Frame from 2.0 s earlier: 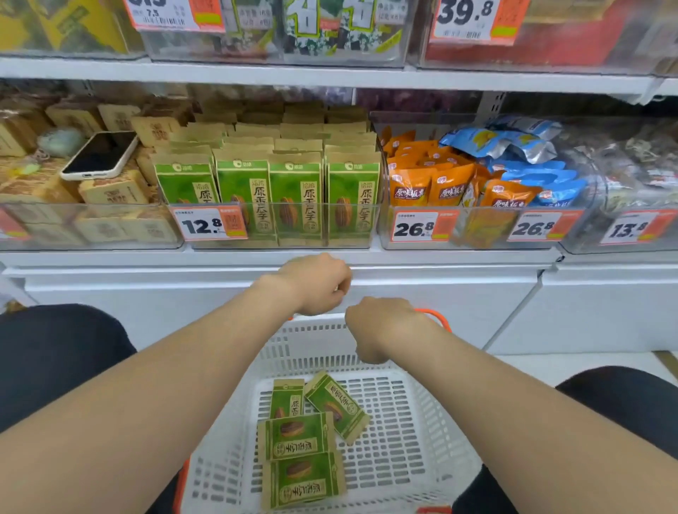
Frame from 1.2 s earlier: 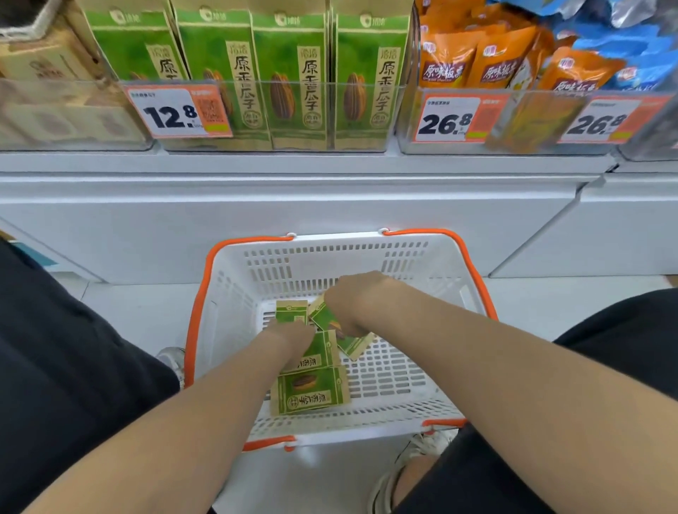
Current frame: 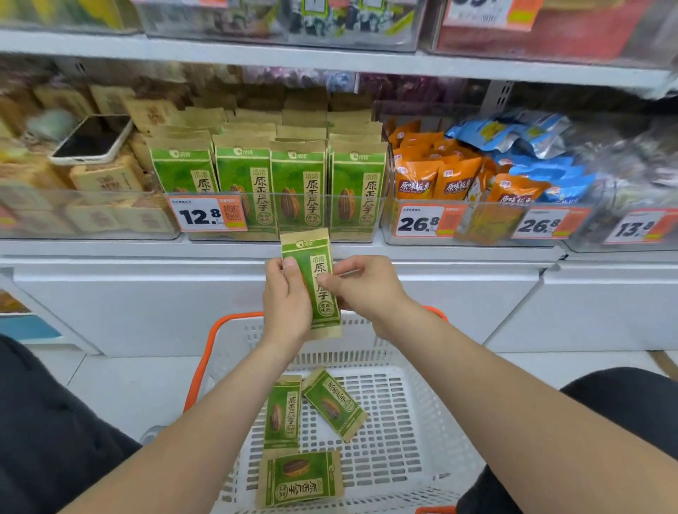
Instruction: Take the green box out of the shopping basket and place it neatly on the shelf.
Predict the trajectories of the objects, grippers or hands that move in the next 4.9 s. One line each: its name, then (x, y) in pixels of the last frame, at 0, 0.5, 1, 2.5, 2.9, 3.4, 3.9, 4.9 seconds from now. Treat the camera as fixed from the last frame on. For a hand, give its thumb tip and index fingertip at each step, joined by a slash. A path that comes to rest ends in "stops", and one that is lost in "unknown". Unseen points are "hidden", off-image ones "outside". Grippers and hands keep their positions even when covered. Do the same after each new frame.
green sunflower seed box: (311, 283) (342, 198) (386, 125) (354, 187) (352, 190) (350, 199) stops
left hand: (285, 258)/(295, 270) (359, 227)/(343, 218) (309, 189)/(329, 160) (347, 130)/(347, 136) (327, 120)/(335, 129) (344, 167)/(337, 121) (326, 272)/(324, 263) (295, 376)/(303, 376)
right hand: (309, 276)/(326, 277) (355, 193)/(386, 161) (385, 148)/(396, 92) (367, 159)/(362, 144) (366, 161)/(369, 117) (379, 161)/(371, 122) (355, 290)/(351, 295) (319, 484)/(300, 464)

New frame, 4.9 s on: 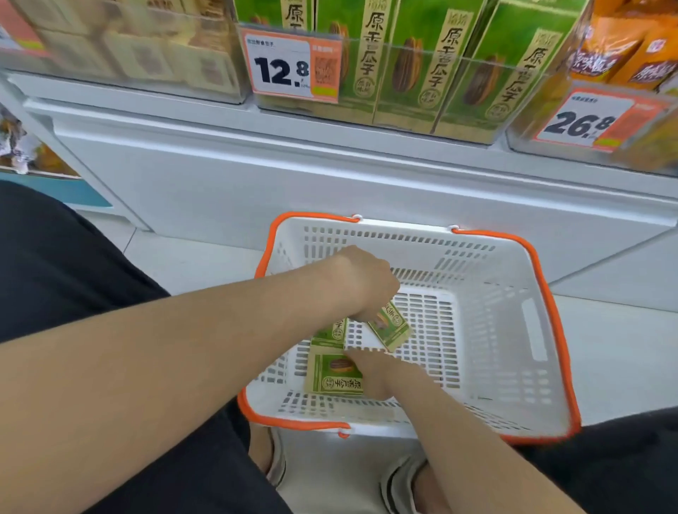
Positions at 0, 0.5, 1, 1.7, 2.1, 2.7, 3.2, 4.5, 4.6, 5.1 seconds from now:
green sunflower seed box: (341, 373) (350, 360) (398, 229) outside outside outside (451, 11) (430, 45) (437, 33) hidden
left hand: (367, 289)/(372, 290) (352, 281)/(378, 279) (413, 222)/(407, 204) outside outside outside outside outside outside outside
right hand: (367, 385)/(347, 364) (361, 358)/(362, 351) (407, 197)/(430, 184) outside outside outside outside outside outside outside

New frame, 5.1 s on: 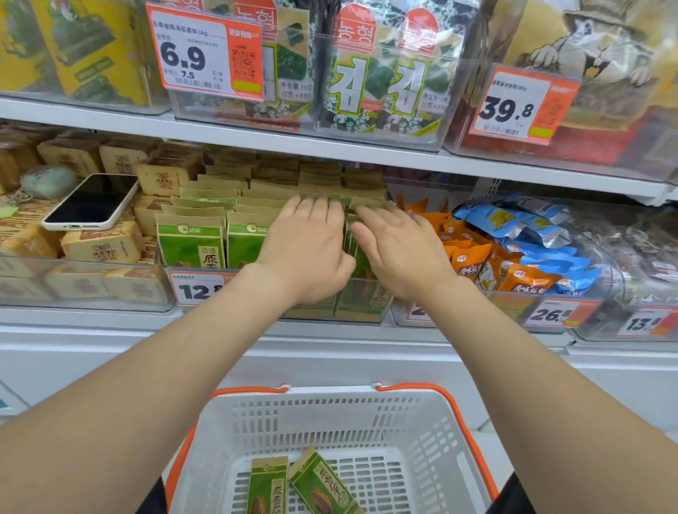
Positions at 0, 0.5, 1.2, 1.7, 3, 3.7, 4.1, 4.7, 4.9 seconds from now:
green sunflower seed box: (268, 491) (268, 491) (268, 491) outside (310, 399) (313, 264) (323, 210) (269, 226) (265, 232)
left hand: (345, 248)/(330, 204) (333, 258)/(328, 209) (310, 457)/(306, 468) outside/(296, 481) (331, 392)/(303, 373) (292, 220)/(306, 232) (245, 199)/(258, 201) (240, 210)/(254, 207) (234, 208)/(250, 199)
right hand: (358, 222)/(359, 213) (374, 206)/(377, 221) (364, 492)/(371, 490) (349, 474)/(343, 472) (339, 389)/(332, 400) (332, 255)/(339, 247) (327, 218)/(356, 185) (267, 231)/(283, 201) (262, 228)/(257, 187)

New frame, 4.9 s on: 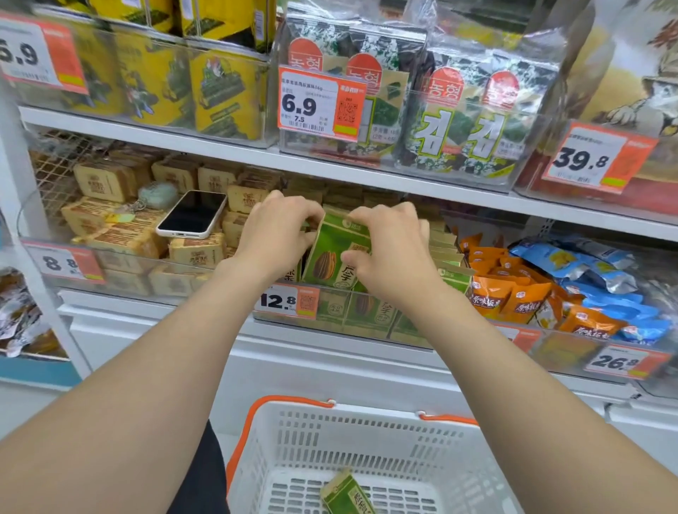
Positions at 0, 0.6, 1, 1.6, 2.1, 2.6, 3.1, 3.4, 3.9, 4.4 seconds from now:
green sunflower seed box: (337, 253) (326, 274) (333, 285) (325, 281) (319, 277) stops
green sunflower seed box: (350, 499) (350, 499) (350, 499) (350, 499) (350, 499) (350, 499) (350, 499) outside (353, 513) (384, 437)
left hand: (316, 229)/(329, 223) (321, 231)/(326, 231) (332, 223)/(325, 232) (390, 287)/(371, 226) (384, 296)/(405, 267) (395, 417)/(386, 420) outside/(368, 503) outside/(375, 490) outside/(350, 492) (377, 484)/(389, 434)
right hand: (343, 250)/(341, 214) (342, 260)/(330, 244) (350, 248)/(346, 252) (399, 286)/(418, 247) (402, 289)/(426, 244) (451, 435)/(436, 419) (452, 468)/(446, 468) (435, 455)/(426, 450) (422, 449)/(418, 446) (419, 447)/(408, 417)

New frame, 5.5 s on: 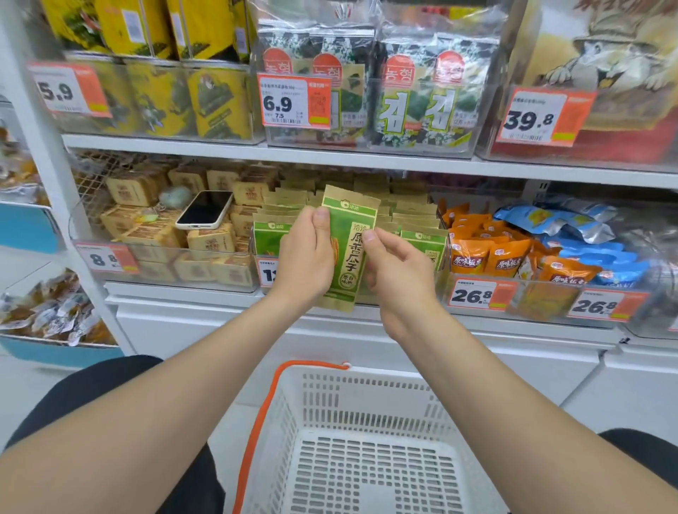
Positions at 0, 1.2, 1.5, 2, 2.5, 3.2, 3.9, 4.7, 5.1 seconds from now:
green sunflower seed box: (344, 247) (295, 223) (298, 226) (283, 230) (276, 241) (274, 248) (279, 245) hidden hidden
left hand: (319, 207)/(327, 230) (276, 237)/(288, 217) (266, 236)/(283, 209) (267, 222)/(266, 209) (265, 208)/(266, 210) (265, 204)/(266, 204) (272, 201)/(273, 205) (337, 241)/(308, 202) (334, 215)/(306, 199)
right hand: (366, 235)/(364, 231) (287, 218)/(302, 199) (297, 223)/(315, 208) (277, 226)/(275, 202) (265, 234)/(268, 213) (265, 230)/(270, 218) (281, 238)/(284, 226) (376, 221)/(394, 206) (357, 213)/(371, 209)

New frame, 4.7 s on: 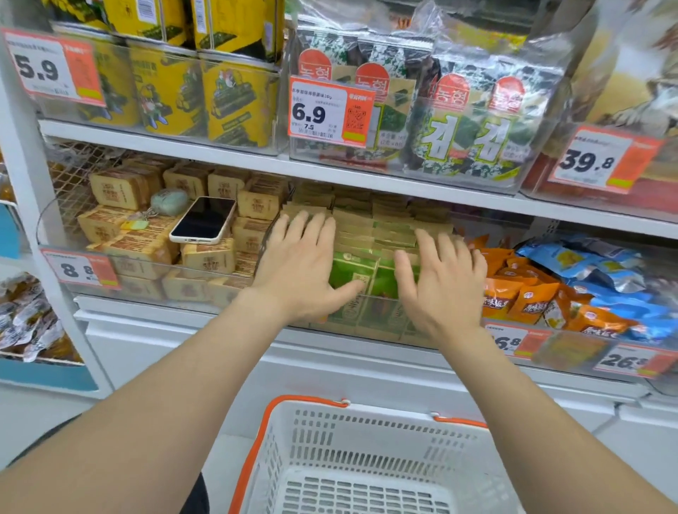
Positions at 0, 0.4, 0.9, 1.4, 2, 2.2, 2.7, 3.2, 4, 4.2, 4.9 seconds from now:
left hand: (359, 274)/(325, 224) (358, 243)/(323, 219) (393, 248)/(366, 218) (332, 218)/(311, 213) (338, 228)/(317, 224) (356, 256)/(324, 217) (354, 278)/(331, 209) (347, 259)/(319, 208) (356, 279)/(319, 206) stops
right hand: (404, 253)/(421, 236) (382, 241)/(392, 235) (403, 231)/(415, 219) (361, 222)/(358, 208) (342, 207)/(346, 218) (354, 212)/(351, 217) (352, 219)/(350, 217) (350, 228)/(365, 221) (333, 209)/(342, 209) (333, 209)/(339, 208) (347, 215)/(348, 242)

